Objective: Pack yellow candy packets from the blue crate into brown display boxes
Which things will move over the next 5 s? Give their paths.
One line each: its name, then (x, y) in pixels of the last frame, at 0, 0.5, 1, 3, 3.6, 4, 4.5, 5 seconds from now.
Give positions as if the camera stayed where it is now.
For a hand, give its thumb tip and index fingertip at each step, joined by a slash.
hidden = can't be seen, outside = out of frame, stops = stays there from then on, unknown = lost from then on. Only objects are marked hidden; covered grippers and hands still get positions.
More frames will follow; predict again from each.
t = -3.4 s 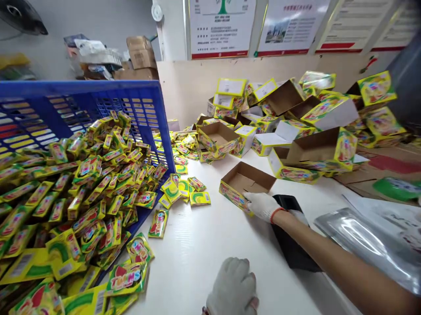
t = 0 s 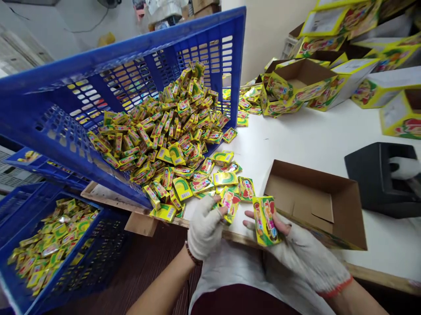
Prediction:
brown display box with yellow sides: (312, 204) (312, 204) (312, 204) (312, 204) (312, 204) (312, 204) (312, 204) (309, 195)
stack of yellow candy packets: (265, 220) (255, 221) (256, 214) (246, 213) (254, 217) (251, 222) (250, 220) (325, 189)
left hand: (219, 218)/(229, 209) (216, 216)/(224, 204) (226, 193)/(230, 189) (232, 196)/(232, 188) (242, 199)/(238, 191) (240, 197)/(242, 197) (243, 199)/(247, 200) (269, 171)/(272, 170)
right hand: (270, 209)/(250, 208) (267, 226)/(252, 205) (254, 210)/(251, 202) (249, 229)/(250, 191) (249, 228)/(252, 192) (262, 214)/(258, 210) (246, 234)/(246, 199) (313, 193)/(313, 182)

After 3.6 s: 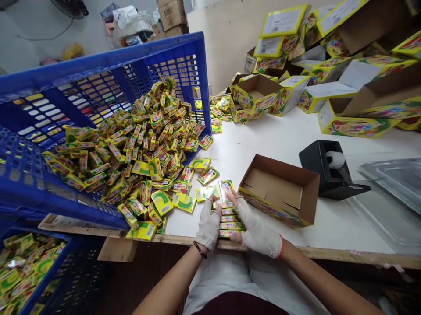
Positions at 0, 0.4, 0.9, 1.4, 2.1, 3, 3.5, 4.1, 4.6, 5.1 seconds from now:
brown display box with yellow sides: (280, 190) (280, 190) (280, 190) (272, 192) (283, 201) (278, 207) stops
stack of yellow candy packets: (230, 220) (228, 226) (225, 223) (279, 187) (264, 218) stops
stack of yellow candy packets: hidden hidden hidden hidden hidden (230, 204) (216, 213) (215, 214) (214, 210) (213, 205)
left hand: (218, 203)/(216, 196) (218, 202)/(219, 202) (220, 204)/(224, 204) (239, 175)/(242, 172) (248, 221)/(247, 207) (216, 205)/(211, 187) (202, 209)/(211, 213) (194, 205)/(191, 195) (186, 187)/(189, 186) (200, 202)/(197, 199)
right hand: (227, 232)/(226, 196) (237, 216)/(234, 213) (226, 238)/(223, 203) (271, 190)/(272, 181) (250, 207)/(259, 219) (237, 206)/(233, 204) (214, 209)/(216, 210) (213, 211)/(214, 209) unknown

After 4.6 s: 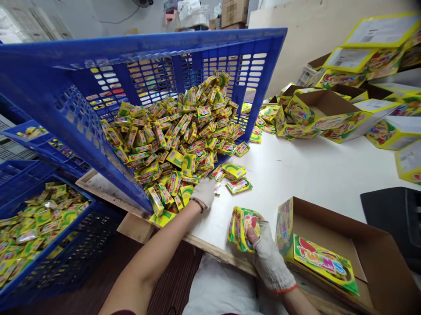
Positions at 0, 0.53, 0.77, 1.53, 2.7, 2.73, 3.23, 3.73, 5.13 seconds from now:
stack of yellow candy packets: (247, 226) (246, 220) (243, 226) (238, 233) (253, 217) (251, 218) (229, 228) (238, 230) (347, 236)
left hand: (215, 190)/(217, 189) (227, 211)/(223, 207) (232, 217)/(229, 221) (231, 173)/(231, 172) (225, 200)/(231, 198) (222, 201)/(228, 199) (210, 201)/(219, 200) (206, 191)/(219, 187) (254, 231)/(250, 195)

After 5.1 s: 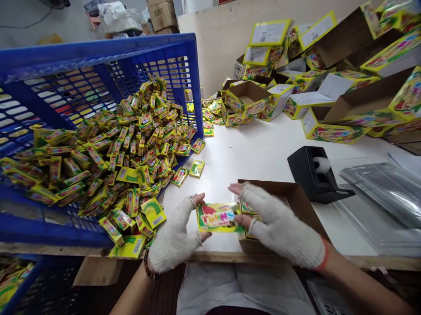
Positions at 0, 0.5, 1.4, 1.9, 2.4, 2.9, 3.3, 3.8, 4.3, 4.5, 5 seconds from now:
bunch of yellow candy packets: (218, 217) (204, 228) (228, 249) (226, 242) (222, 237) (221, 237) (221, 238) (223, 237) (219, 234) (212, 250) (202, 230)
left hand: (207, 226)/(200, 193) (222, 237)/(204, 216) (236, 263)/(227, 242) (227, 248)/(224, 230) (226, 242)/(218, 224) (221, 238)/(211, 217) (223, 246)/(220, 221) (229, 244)/(219, 219) (222, 241)/(209, 210) (210, 234)/(209, 228) (164, 216)/(159, 203)
right hand: (239, 214)/(230, 197) (220, 252)/(214, 253) (239, 256)/(225, 244) (245, 248)/(220, 233) (235, 250)/(221, 232) (231, 248)/(219, 226) (245, 247)/(221, 235) (243, 246)/(224, 235) (229, 236)/(223, 229) (218, 231)/(214, 228) (198, 230)/(199, 226)

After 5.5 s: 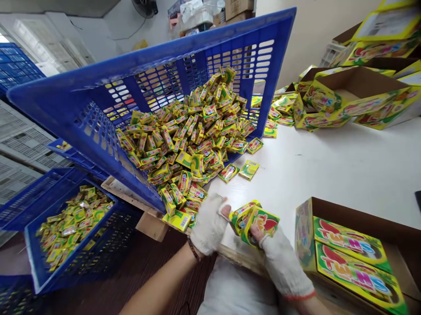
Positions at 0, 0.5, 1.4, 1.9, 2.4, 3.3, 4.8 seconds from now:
bunch of yellow candy packets: (254, 223) (230, 229) (240, 235) (241, 238) (251, 231) (243, 232) (244, 233)
left hand: (226, 203)/(226, 202) (203, 188)/(198, 169) (241, 235)/(231, 209) (248, 250)/(235, 213) (237, 209)/(240, 207) (209, 197)/(211, 195) (243, 208)/(244, 212)
right hand: (252, 220)/(252, 212) (243, 231)/(229, 222) (249, 245)/(245, 223) (266, 259)/(250, 242) (263, 248)/(254, 220) (243, 239)/(243, 221) (246, 247)/(254, 209)

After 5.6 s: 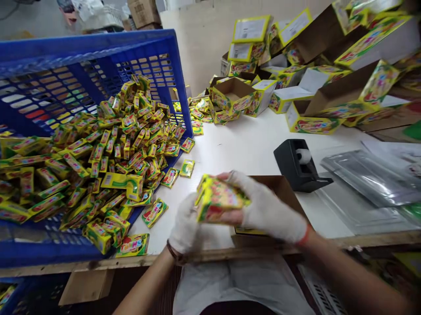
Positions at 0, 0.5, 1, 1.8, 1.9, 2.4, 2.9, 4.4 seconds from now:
brown display box with yellow sides: (271, 206) (273, 216) (271, 214) (272, 219) (272, 218) (268, 217) stops
bunch of yellow candy packets: (220, 200) (250, 185) (249, 184) (264, 191) (266, 185) (297, 185) (313, 189) (237, 163)
left hand: (218, 204)/(220, 199) (266, 233)/(257, 207) (266, 233)/(256, 207) (268, 231)/(259, 208) (269, 233)/(258, 211) (266, 188)/(261, 185) (277, 195)/(274, 189) (240, 173)/(232, 152)
right hand: (218, 217)/(213, 185) (252, 184)/(242, 179) (251, 180)/(244, 181) (272, 182)/(251, 177) (274, 179)/(252, 175) (311, 180)/(283, 172) (333, 186)/(298, 173) (241, 177)/(231, 151)

